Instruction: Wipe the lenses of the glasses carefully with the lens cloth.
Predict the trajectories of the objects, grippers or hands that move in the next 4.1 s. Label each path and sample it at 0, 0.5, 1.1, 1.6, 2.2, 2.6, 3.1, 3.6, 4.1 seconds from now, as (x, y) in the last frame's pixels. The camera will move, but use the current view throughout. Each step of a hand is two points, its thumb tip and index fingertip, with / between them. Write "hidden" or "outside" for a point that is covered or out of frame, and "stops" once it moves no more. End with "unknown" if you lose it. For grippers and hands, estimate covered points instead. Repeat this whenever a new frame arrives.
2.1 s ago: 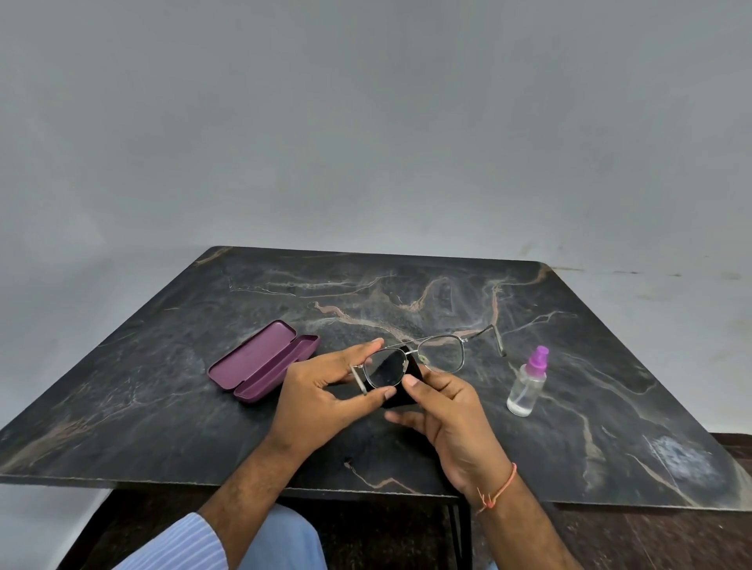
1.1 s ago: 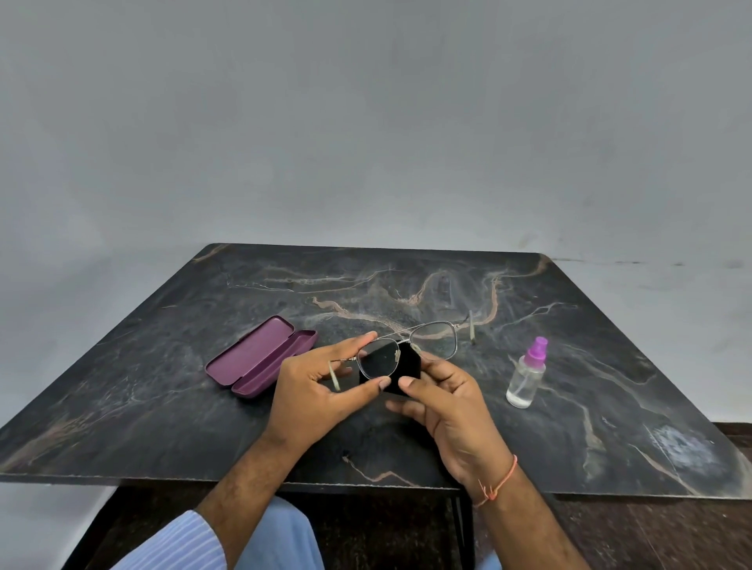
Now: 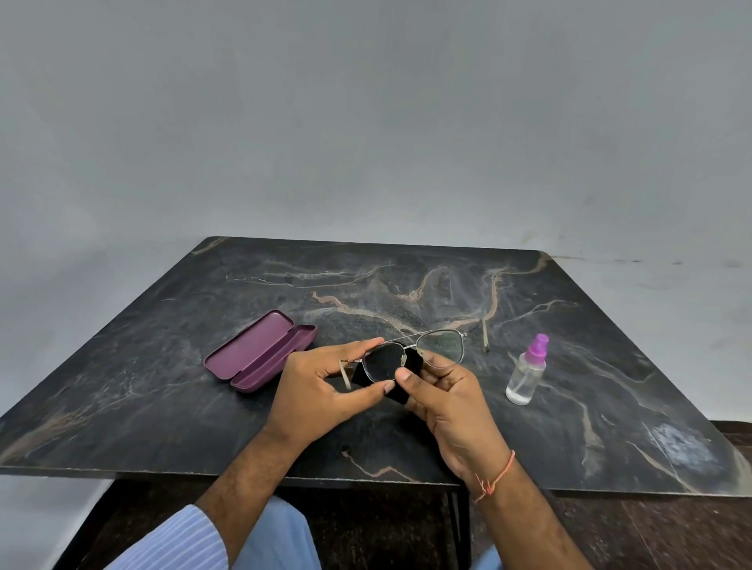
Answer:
metal-framed glasses: (411, 344) (410, 342) (409, 339) (401, 341) (386, 329) (387, 346) (391, 347) (393, 350) (394, 357)
black lens cloth: (391, 370) (395, 371) (393, 371) (391, 381) (420, 360) (393, 343) (433, 334) (407, 331) (391, 340)
left hand: (385, 381)/(375, 333) (384, 380)/(373, 331) (384, 379)/(373, 334) (385, 380)/(373, 334) (371, 366)/(353, 318) (379, 378)/(364, 327) (382, 379)/(368, 330) (382, 380)/(370, 331) (377, 382)/(373, 334)
right hand: (399, 375)/(393, 361) (398, 373)/(394, 358) (398, 372)/(392, 360) (395, 372)/(385, 370) (439, 353)/(436, 347) (400, 355)/(395, 347) (461, 341)/(462, 332) (424, 352)/(419, 350) (393, 367)/(385, 379)

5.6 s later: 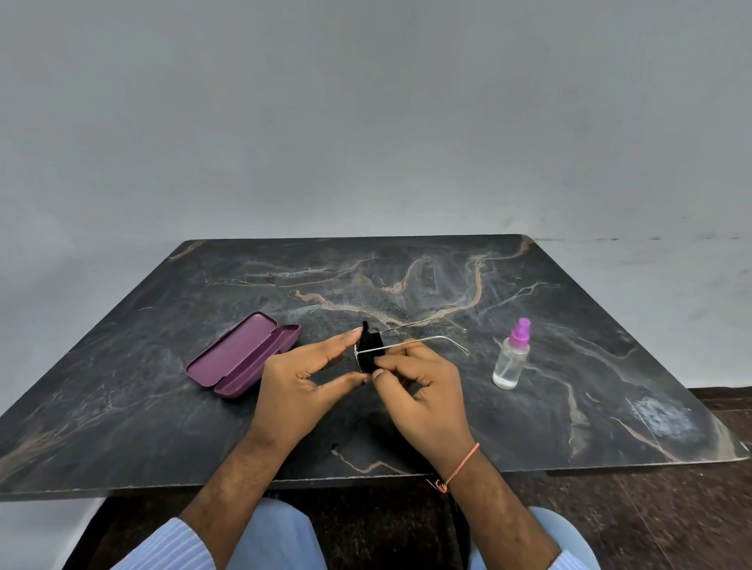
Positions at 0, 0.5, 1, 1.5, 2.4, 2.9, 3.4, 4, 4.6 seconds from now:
black lens cloth: (369, 346) (370, 351) (372, 343) (371, 341) (376, 338) (375, 338) (375, 336) (375, 367) (375, 355)
right hand: (381, 368)/(367, 367) (384, 364)/(370, 367) (377, 358)/(366, 377) (378, 356)/(369, 379) (379, 354)/(367, 372) (378, 354)/(365, 368) (377, 353)/(371, 379) (384, 360)/(374, 375) (388, 355)/(373, 362)

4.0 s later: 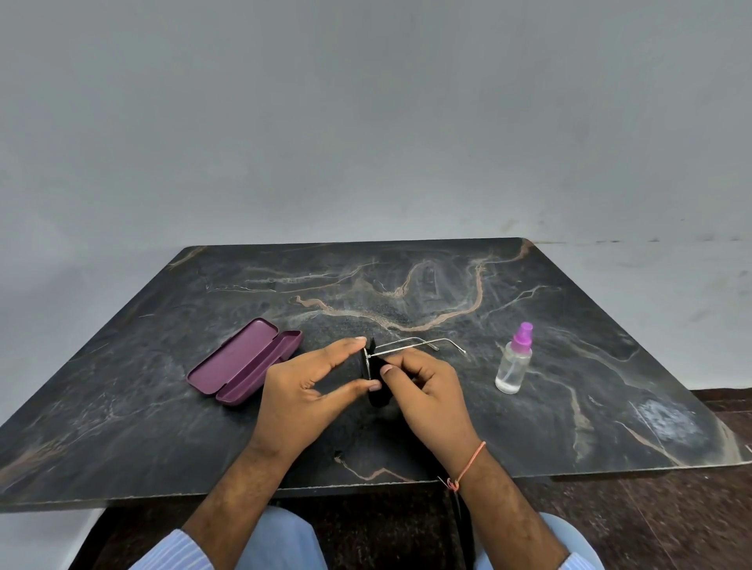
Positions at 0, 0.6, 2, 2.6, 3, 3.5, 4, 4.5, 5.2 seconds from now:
metal-framed glasses: (382, 353) (382, 356) (361, 347) stops
black lens cloth: (377, 373) (378, 360) (371, 350) (379, 361) (380, 361) (372, 351) (377, 360) stops
left hand: (370, 385)/(355, 338) (373, 387)/(358, 340) (351, 361)/(342, 329) stops
right hand: (387, 366)/(377, 381) (391, 360)/(375, 367) (383, 362)/(372, 353) (387, 364)/(378, 366) (388, 360)/(378, 364) (381, 356)/(372, 345) (386, 363)/(376, 364) stops

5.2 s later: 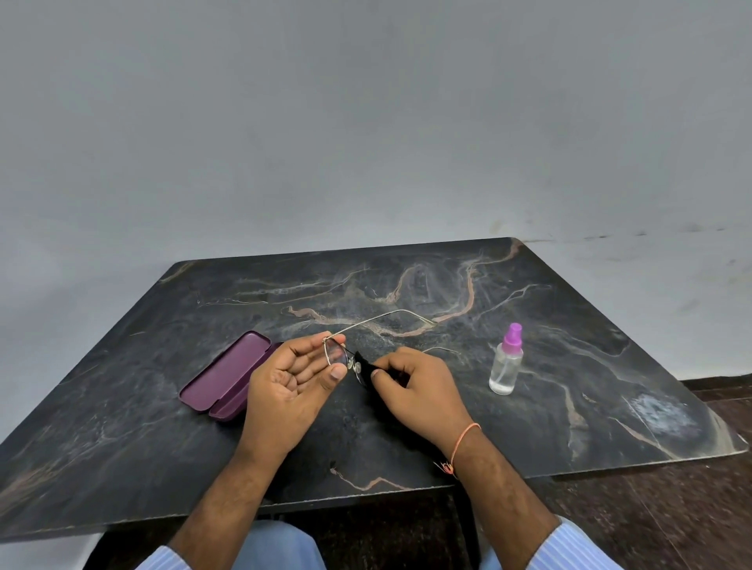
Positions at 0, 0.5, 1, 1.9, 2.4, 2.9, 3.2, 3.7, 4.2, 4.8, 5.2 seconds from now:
metal-framed glasses: (349, 354) (350, 356) (350, 356) (323, 333) (360, 333) (371, 333) (365, 332) (364, 329) (364, 329) (381, 340) (378, 339)
black lens cloth: (365, 370) (363, 362) (373, 374) (380, 361) (383, 347) (396, 345) (388, 351) (388, 352) (361, 362) stops
left hand: (337, 369)/(327, 338) (339, 372)/(328, 339) (338, 373)/(328, 341) (284, 342)/(278, 310) (337, 364)/(325, 318) (357, 381)/(338, 328) (351, 379)/(334, 331) (349, 376)/(330, 329) (346, 375)/(324, 324) (355, 386)/(338, 332) (356, 386)/(340, 333)
right hand: (377, 371)/(367, 373) (373, 365)/(362, 361) (380, 371)/(369, 374) (396, 352)/(382, 352) (401, 341)/(385, 341) (412, 339)/(398, 339) (409, 336)/(389, 342) (408, 332)/(387, 337) (388, 334)/(360, 346) (369, 390)/(355, 367) (366, 387)/(350, 366)

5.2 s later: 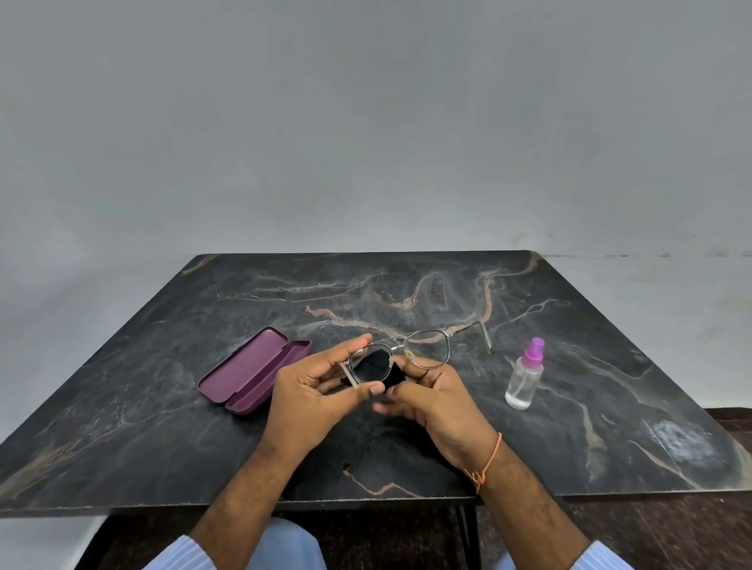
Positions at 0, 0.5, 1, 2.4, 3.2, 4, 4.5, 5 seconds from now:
metal-framed glasses: (398, 344) (383, 338) (384, 340) (371, 328) (382, 339) (372, 346) stops
black lens cloth: (378, 369) (416, 355) (409, 360) (433, 365) (404, 427) stops
left hand: (374, 389)/(360, 335) (369, 380)/(350, 333) (371, 384)/(356, 335) (361, 366)/(339, 322) (368, 381)/(350, 333) (367, 380)/(347, 335) (369, 380)/(350, 337) (364, 374)/(342, 327)
right hand: (384, 391)/(370, 368) (429, 339)/(413, 340) (428, 339)/(403, 346) (432, 350)/(430, 356) (435, 343)/(457, 286) (381, 385)/(381, 328) (390, 365)/(383, 305) (406, 369)/(412, 316)

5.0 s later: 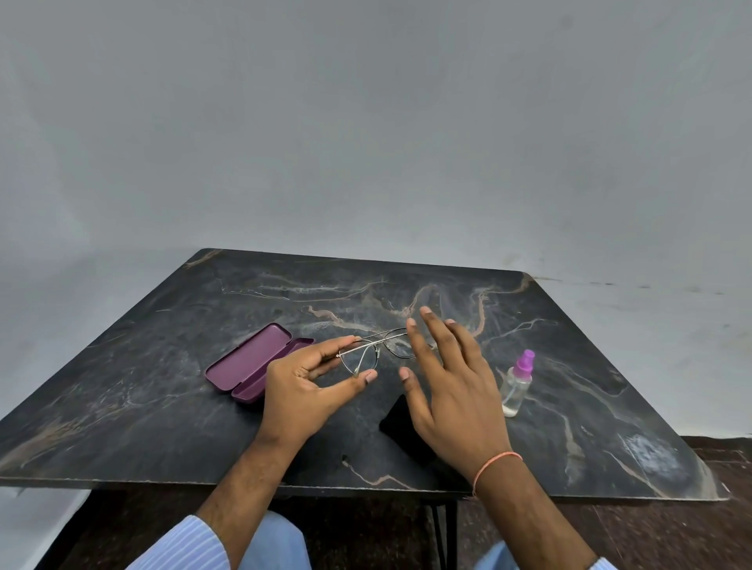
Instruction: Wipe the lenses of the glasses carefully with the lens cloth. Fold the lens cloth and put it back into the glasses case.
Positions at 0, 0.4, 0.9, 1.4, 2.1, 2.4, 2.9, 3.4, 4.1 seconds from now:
metal-framed glasses: (378, 344) (369, 340) (376, 349) (402, 360) (393, 354) stops
black lens cloth: (398, 425) (398, 425) (398, 425) (398, 425) (412, 421) (412, 429) (405, 381) (357, 357) (312, 393)
left hand: (371, 371)/(352, 327) (361, 370)/(344, 328) (375, 372)/(373, 338) (404, 379)/(425, 341) (421, 386)/(428, 321) (408, 361)/(405, 317) (388, 377)/(396, 368) (336, 356)/(328, 358) (329, 344)/(333, 338)
right hand: (408, 370)/(416, 322) (408, 379)/(418, 324) (419, 406)/(420, 388) (416, 411)/(424, 415) (414, 421)/(421, 403) (421, 420)/(426, 419) (415, 369)/(416, 355) (367, 343)/(370, 321) (336, 358)/(348, 300)

